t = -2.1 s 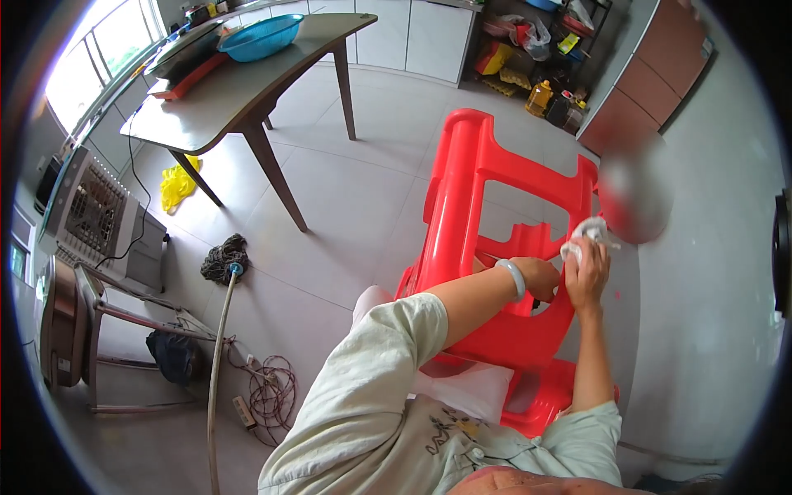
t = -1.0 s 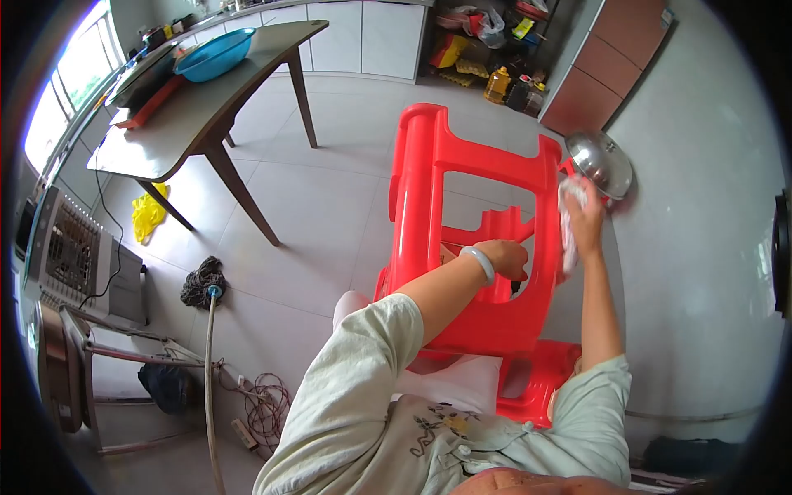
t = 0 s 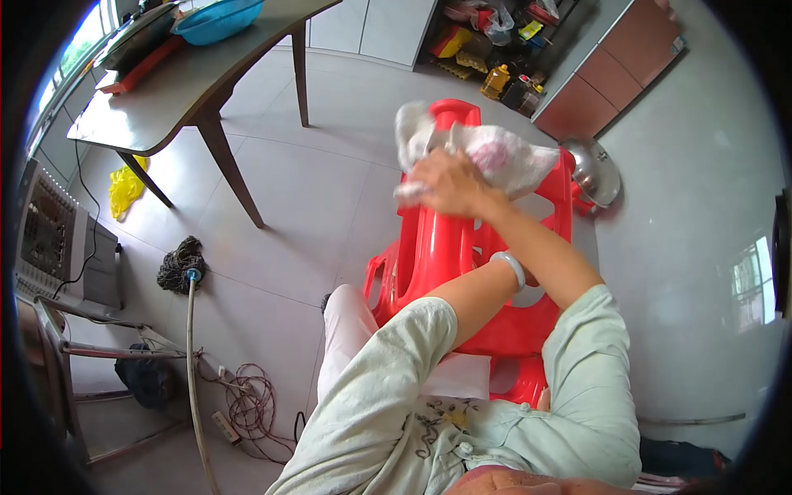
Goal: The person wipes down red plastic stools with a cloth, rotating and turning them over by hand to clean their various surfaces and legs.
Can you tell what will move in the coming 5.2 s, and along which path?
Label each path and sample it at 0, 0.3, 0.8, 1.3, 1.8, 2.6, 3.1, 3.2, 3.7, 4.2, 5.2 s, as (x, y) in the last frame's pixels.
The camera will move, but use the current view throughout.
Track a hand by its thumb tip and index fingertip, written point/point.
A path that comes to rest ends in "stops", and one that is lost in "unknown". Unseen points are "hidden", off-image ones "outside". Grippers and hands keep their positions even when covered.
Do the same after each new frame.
tall red plastic stool: (480, 235) (479, 237) (490, 239) (487, 239) (484, 239) (529, 252) (537, 259) (524, 255) (498, 249) (499, 249) (500, 255)
white cloth with pink print: (470, 151) (458, 171) (550, 200) (552, 277) (492, 383) (509, 385) (550, 374) (546, 371) (534, 372) (565, 353) (512, 164)
left hand: (546, 273)/(560, 258) (536, 276)/(545, 258) (534, 286)/(524, 276) (529, 280)/(529, 271) (528, 257)/(519, 253) (575, 231)/(575, 240) (490, 195)/(505, 203) (465, 198)/(483, 205) (430, 203)/(449, 210) (473, 218)/(433, 181) (477, 230)/(457, 179)
right hand: (424, 198)/(417, 182) (452, 198)/(441, 183) (569, 174)/(575, 172) (559, 283)/(559, 271) (506, 350)/(514, 335) (537, 360)/(524, 338) (566, 364)/(563, 340) (558, 363)/(559, 338) (542, 371)/(554, 341) (588, 340)/(590, 321) (495, 163)/(491, 150)

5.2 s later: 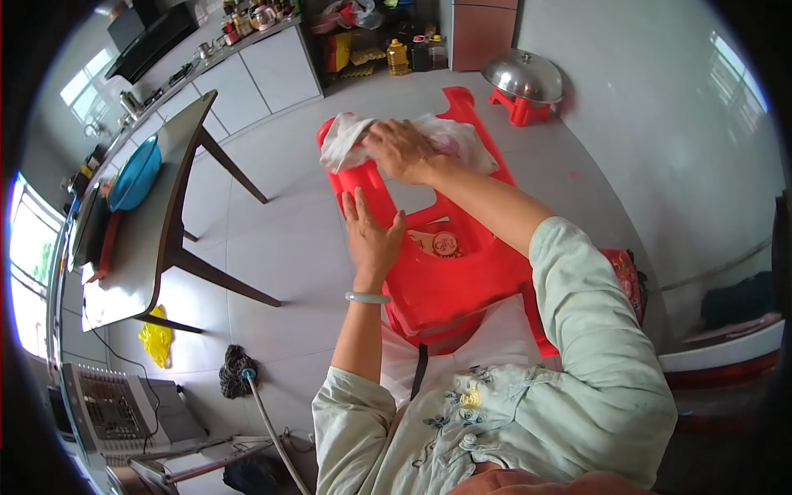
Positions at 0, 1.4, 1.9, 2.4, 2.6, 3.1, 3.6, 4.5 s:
tall red plastic stool: (433, 223) (440, 206) (443, 201) (442, 208) (444, 209) (435, 215) (434, 220) hidden
white cloth with pink print: (396, 141) (491, 137) (456, 106) (478, 140) (494, 177) (522, 234) (489, 144) (432, 235)
left hand: (399, 216)/(355, 188) (401, 210)/(362, 180) (401, 209)/(361, 179) (403, 206)/(364, 179) (403, 207)/(364, 179) (405, 206)/(362, 180) (379, 197)/(355, 184) unknown
right hand: (379, 152)/(372, 143) (493, 158)/(491, 139) (464, 102)/(470, 92) (481, 133)/(497, 127) (498, 172)/(513, 159) (520, 248)/(524, 227) (453, 149)/(454, 141) (444, 273)/(432, 266)

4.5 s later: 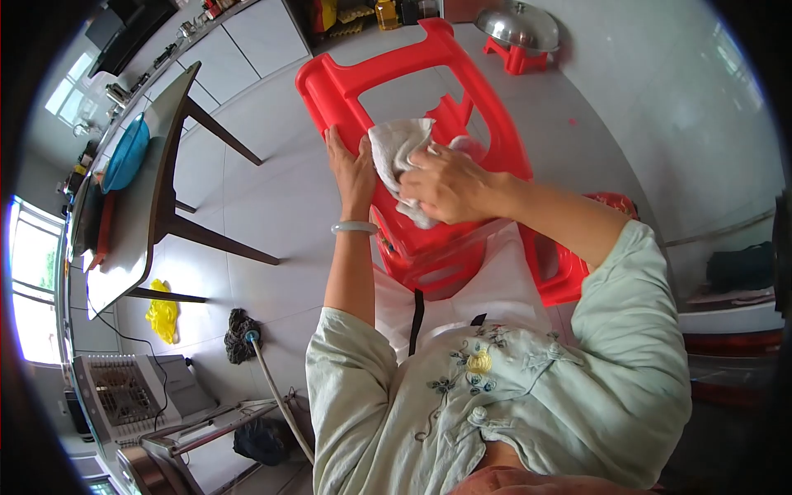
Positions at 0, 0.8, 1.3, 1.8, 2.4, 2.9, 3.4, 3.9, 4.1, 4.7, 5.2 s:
tall red plastic stool: hidden (421, 144) (419, 147) (418, 149) (415, 158) (412, 156) (412, 156) (411, 152) (410, 157) (416, 142) (415, 148)
white cloth with pink print: (408, 161) (511, 144) (499, 246) (513, 231) (533, 221) (530, 229) (517, 144) (389, 72) (408, 66) (454, 53) (464, 85)
right hand: (423, 201)/(410, 194) (517, 192)/(509, 175) (508, 201)/(499, 201) (528, 196)/(517, 189) (538, 219)/(538, 206) (535, 217)/(534, 207) (520, 125)/(519, 114) (341, 99)/(337, 85) (394, 67)/(389, 55) (456, 44)/(452, 35) (473, 100)/(462, 95)

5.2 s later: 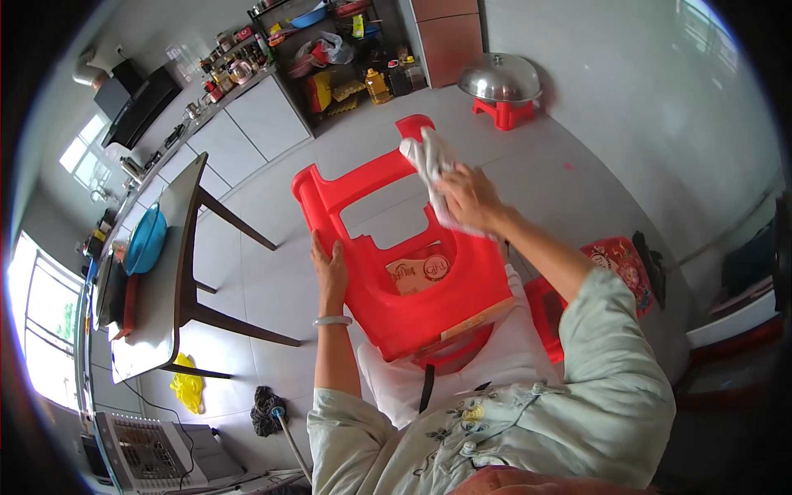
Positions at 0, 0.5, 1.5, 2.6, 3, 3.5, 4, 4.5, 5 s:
white cloth with pink print: (439, 179) (452, 224) (497, 216) (448, 305) (363, 263) (321, 235) (413, 307) (507, 283) (510, 285)
left hand: (337, 241)/(313, 229) (337, 241)/(314, 229) (336, 242)/(315, 231) (326, 243)/(334, 243) (338, 251)/(343, 241) (333, 258)/(345, 252) (335, 257)/(346, 251) (334, 256)/(348, 250) (453, 276)/(435, 261)
right hand: (450, 193)/(439, 190) (466, 220)/(455, 209) (499, 231)/(490, 218) (448, 333)/(424, 326) (332, 275)/(324, 266) (330, 248)/(330, 240) (432, 353)/(431, 348) (510, 261)/(504, 252) (504, 258)/(486, 258)

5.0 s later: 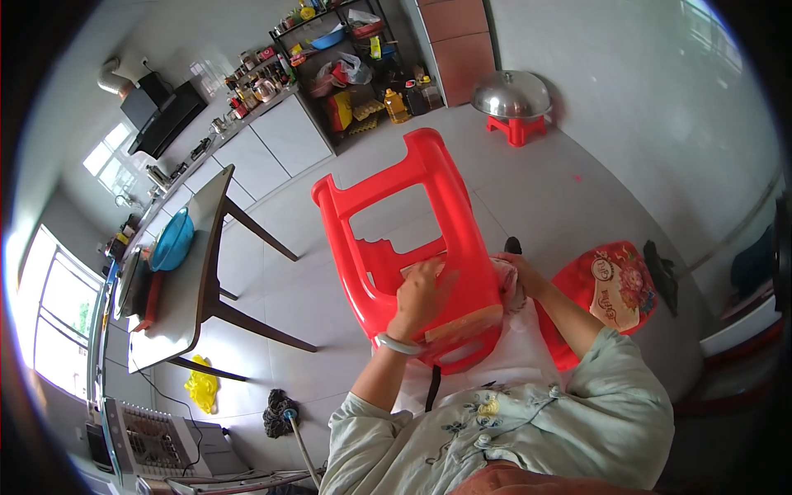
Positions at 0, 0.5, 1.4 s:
white cloth with pink print: (507, 285) (474, 274) (409, 265)
left hand: (449, 271)/(433, 258) (383, 267)/(388, 289) (366, 286)/(381, 280)
right hand: (501, 259)/(485, 259) (452, 250)/(445, 243) (370, 247)/(368, 231)

